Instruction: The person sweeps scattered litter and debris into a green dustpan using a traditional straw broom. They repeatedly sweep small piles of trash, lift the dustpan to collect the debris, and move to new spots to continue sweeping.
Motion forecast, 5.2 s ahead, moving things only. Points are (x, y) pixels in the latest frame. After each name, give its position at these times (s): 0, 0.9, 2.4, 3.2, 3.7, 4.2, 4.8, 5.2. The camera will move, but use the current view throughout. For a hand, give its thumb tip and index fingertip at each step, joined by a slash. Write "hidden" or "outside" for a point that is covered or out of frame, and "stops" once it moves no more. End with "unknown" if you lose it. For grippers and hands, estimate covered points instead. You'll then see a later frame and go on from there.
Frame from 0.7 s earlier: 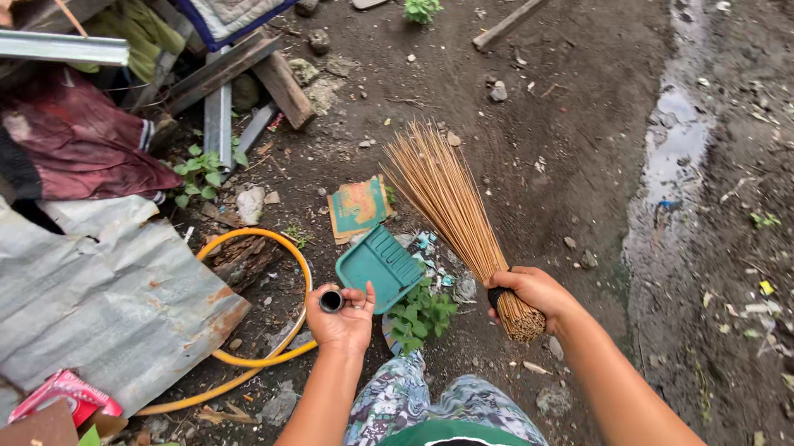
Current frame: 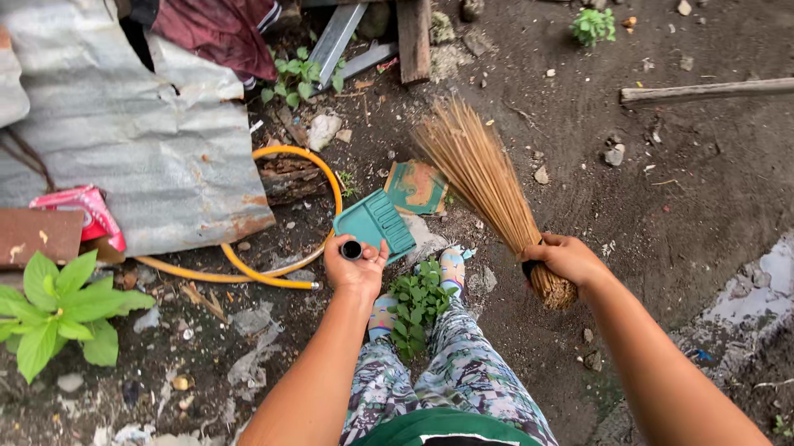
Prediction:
straw broom: (499, 201) (525, 162) (461, 213) (570, 117) (552, 130) (480, 113) (424, 87) (440, 68)
green dustpan with long handle: (373, 228) (377, 233) (356, 233) (413, 149) (426, 137) (388, 136) (368, 151) (363, 150)
green and orange cardboard piece: (417, 187) (417, 187) (369, 230) (399, 156) (393, 154) (367, 154) (350, 173) (346, 174)
left hand: (344, 235)/(349, 246) (360, 206)/(346, 213) (351, 235)/(354, 236) (387, 164)/(393, 173) (420, 138)/(421, 153) (376, 152)/(377, 162) (356, 160)/(362, 173) (353, 153)/(358, 168)
right hand: (526, 258)/(526, 251) (549, 204)/(551, 199) (484, 249)/(485, 241) (598, 149)/(595, 147) (623, 142)/(599, 148) (492, 150)/(500, 156) (449, 118)/(453, 122) (484, 74)/(483, 79)

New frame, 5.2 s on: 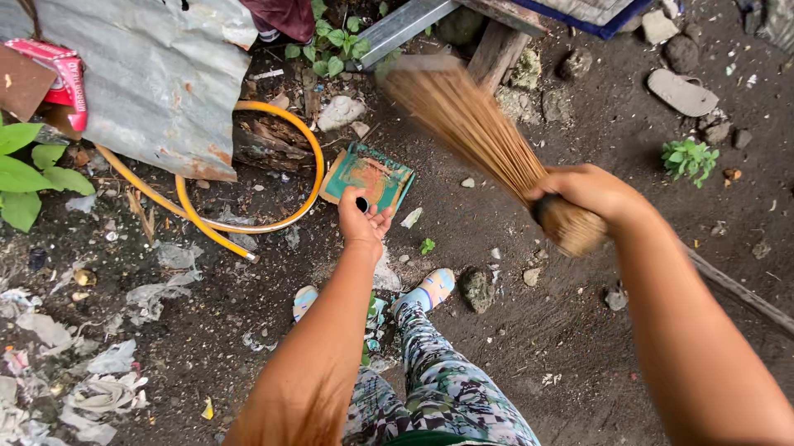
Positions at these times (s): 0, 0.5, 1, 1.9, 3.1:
straw broom: (496, 151) (512, 137) (500, 133) (481, 133) (496, 142)
green dustpan with long handle: (373, 183) (366, 181) (365, 179) (362, 180) (357, 178)
right hand: (536, 192)/(536, 188) (539, 158)/(533, 164) (529, 151)/(522, 159) (504, 147)/(510, 165) (542, 154)/(555, 179)

